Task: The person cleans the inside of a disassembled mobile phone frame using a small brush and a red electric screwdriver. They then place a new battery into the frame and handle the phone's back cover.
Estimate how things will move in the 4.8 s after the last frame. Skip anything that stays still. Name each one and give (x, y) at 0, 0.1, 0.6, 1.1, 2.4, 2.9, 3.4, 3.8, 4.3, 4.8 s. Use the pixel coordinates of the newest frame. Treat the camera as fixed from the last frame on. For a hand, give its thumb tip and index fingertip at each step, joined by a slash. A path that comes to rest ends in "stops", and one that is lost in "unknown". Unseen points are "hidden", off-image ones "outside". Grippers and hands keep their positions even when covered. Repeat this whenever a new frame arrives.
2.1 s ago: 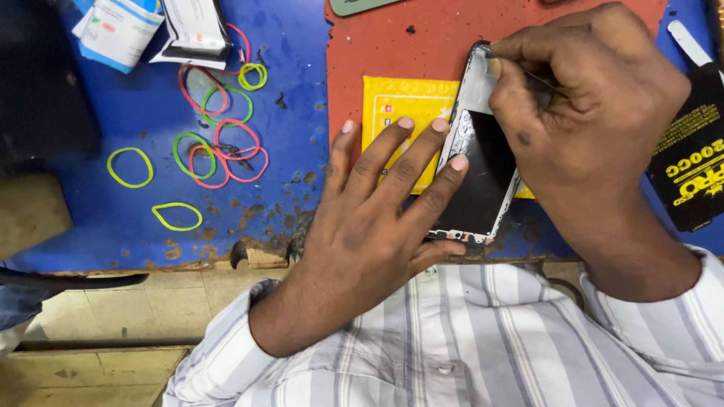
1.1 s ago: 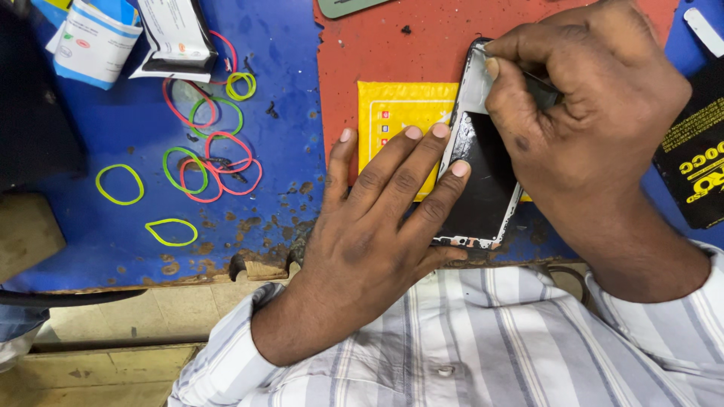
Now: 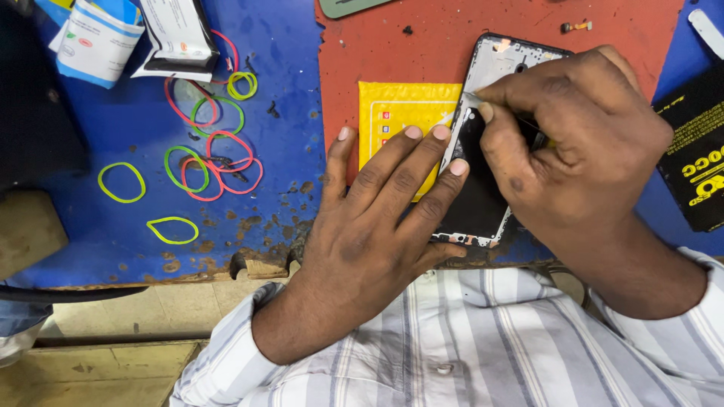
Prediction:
thin metal scraper blade: (475, 101) (471, 105) (476, 109) hidden hidden (547, 76) (548, 77) (548, 79) (541, 80) (523, 107)
right hand: (508, 114)/(500, 108) (503, 117)/(499, 112) (504, 117)/(501, 116) (503, 119)/(496, 116) (505, 115)/(505, 107) (539, 74)/(522, 56) (536, 74)/(521, 55) (532, 72)/(522, 58) (530, 81)/(516, 63) (522, 111)/(510, 95)

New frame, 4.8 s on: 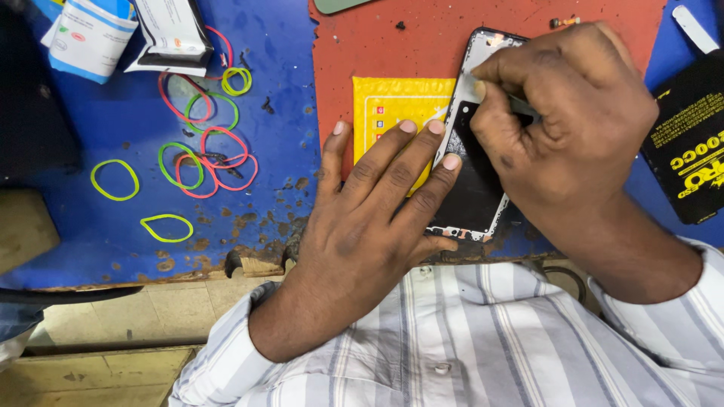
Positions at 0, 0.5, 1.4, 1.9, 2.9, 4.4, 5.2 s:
silver and black phone frame: (475, 141) (468, 159) (462, 152) (506, 143) (466, 188) (457, 181) (458, 181)
red electric screwdriver: hidden hidden hidden outside outside (645, 173) (620, 182)
thin metal scraper blade: (515, 102) (501, 130) (495, 142) (538, 142) (621, 140) stops
left hand: (448, 255)/(451, 161) (450, 255)/(451, 160) (453, 254)/(452, 158) (486, 250)/(461, 150) (396, 234)/(407, 121) (394, 228)/(382, 126) (395, 227)/(387, 123)
right hand: (513, 105)/(501, 88) (486, 122)/(485, 114) (476, 133)/(487, 129) (613, 135)/(627, 141) (706, 152)/outside (620, 174)/(646, 124) (595, 183)/(625, 134)

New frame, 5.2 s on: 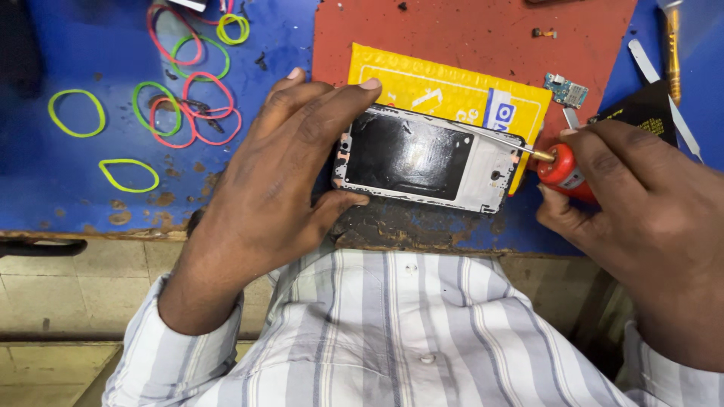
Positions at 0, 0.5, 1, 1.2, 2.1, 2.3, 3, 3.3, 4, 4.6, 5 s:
silver and black phone frame: (428, 159) (425, 158) (449, 160) (455, 160) (456, 156) (454, 154) (446, 154) (444, 154) (457, 160) (467, 163) (468, 153)
red electric screwdriver: (566, 172) (542, 167) (544, 209) (530, 213) (495, 221) (480, 221) (504, 207) (478, 206) (667, 183) (688, 199) (629, 200)
left hand: (363, 204)/(370, 88) (357, 205)/(364, 82) (401, 228)/(392, 120) (408, 235)/(399, 129) (414, 242)/(399, 127) (413, 246)/(393, 129) (400, 230)/(369, 113) (398, 229)/(371, 118) (445, 234)/(426, 140) (394, 87)/(385, 71) (404, 224)/(410, 123)
right hand: (544, 183)/(573, 138) (533, 182)/(557, 135) (524, 216)/(563, 174) (512, 219)/(545, 182) (481, 229)/(510, 184) (471, 229)/(499, 183) (494, 219)/(516, 170) (472, 219)/(490, 159) outside/(658, 145) (705, 187)/(669, 155) (601, 215)/(627, 167)

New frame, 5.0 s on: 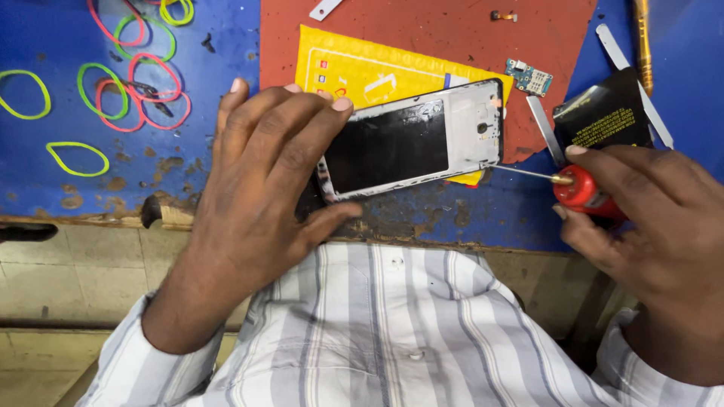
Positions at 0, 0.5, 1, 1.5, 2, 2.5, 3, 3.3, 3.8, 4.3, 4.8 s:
silver and black phone frame: (409, 140) (400, 131) (400, 132) (399, 132) (400, 132) (400, 134) (395, 132) (395, 131) (395, 132) (394, 129) (388, 128)
red electric screwdriver: (584, 192) (555, 193) (542, 194) (564, 190) (550, 191) (530, 194) (529, 191) (522, 194) (489, 200) (447, 203) (433, 209)
left hand: (355, 215)/(344, 107) (345, 195)/(327, 83) (345, 193)/(327, 84) (342, 189)/(326, 83) (342, 189)/(322, 84) (342, 190)/(321, 84) (344, 189)/(317, 82) (345, 189)/(317, 82) (340, 189)/(323, 88) (344, 186)/(328, 89) (340, 194)/(314, 79)
right hand: (566, 209)/(589, 159) (546, 202)/(550, 155) (541, 199)/(542, 158) (563, 193)/(554, 155) (554, 203)/(546, 155) (530, 211)/(527, 155) (524, 197)/(521, 155) (519, 202)/(515, 157) (491, 221)/(484, 161) (459, 222)/(444, 167) (444, 226)/(431, 169)

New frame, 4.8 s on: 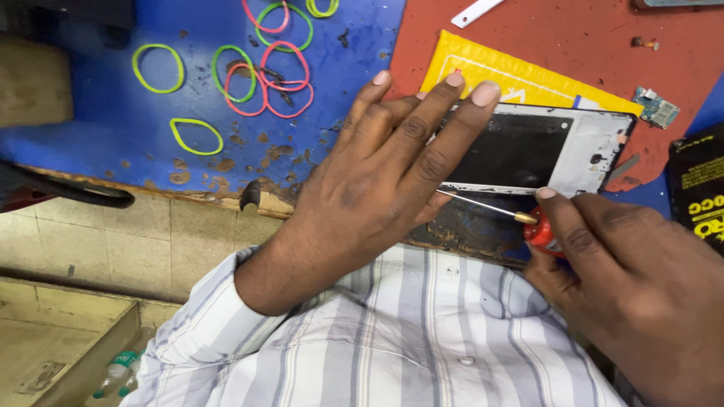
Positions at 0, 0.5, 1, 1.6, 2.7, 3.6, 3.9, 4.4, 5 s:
silver and black phone frame: (529, 149) (525, 156) (524, 163) (494, 112) (509, 106) (533, 119) (531, 112) (527, 107) (504, 136)
red electric screwdriver: (542, 232) (672, 245) (712, 236) (701, 222) (637, 244) (619, 244) (604, 242) (575, 244) (651, 216)
left hand: (441, 203)/(482, 96) (447, 195)/(468, 92) (449, 200)/(468, 101) outside/(539, 21) outside/(582, 2) outside/(605, 24) outside/(597, 15) outside/(582, 14) outside/(579, 29)
right hand: (547, 249)/(552, 193) (665, 254)/(679, 208) (706, 243)/outside (682, 222)/outside (621, 238)/(639, 205) (613, 242)/(633, 210) (592, 252)/(619, 215) (559, 248)/(580, 213) (641, 229)/(651, 177)

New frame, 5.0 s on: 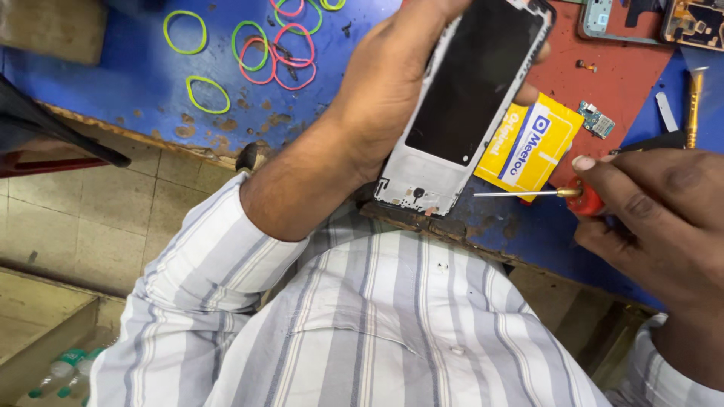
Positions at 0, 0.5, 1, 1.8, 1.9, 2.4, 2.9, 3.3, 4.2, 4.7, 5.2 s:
silver and black phone frame: (464, 104) (466, 109) (466, 96) (439, 198) (436, 198) (435, 197) (436, 196) (446, 190) (448, 182) (456, 176) (439, 106)
red electric screwdriver: (586, 200) (565, 210) (546, 223) (676, 168) (671, 170) (636, 184) (649, 182) (593, 191) (590, 185) (522, 203) (689, 169)
left hand: outside/(522, 22) outside/(518, 27) outside/(526, 15) (525, 130)/(555, 174) (523, 136)/(552, 181) (527, 140)/(553, 182) (527, 136)/(550, 177) (531, 124)/(552, 156) (528, 106)/(532, 149) (535, 92)/(541, 129) outside/(497, 30)
right hand: (581, 216)/(583, 161) (565, 229)/(558, 180) (543, 226)/(548, 190) (671, 188)/(663, 134) (669, 189)/(652, 133) (663, 198)/(634, 150) (652, 197)/(635, 144) (601, 192)/(584, 161) (585, 191)/(569, 150) (527, 195)/(511, 176) (641, 184)/(686, 147)

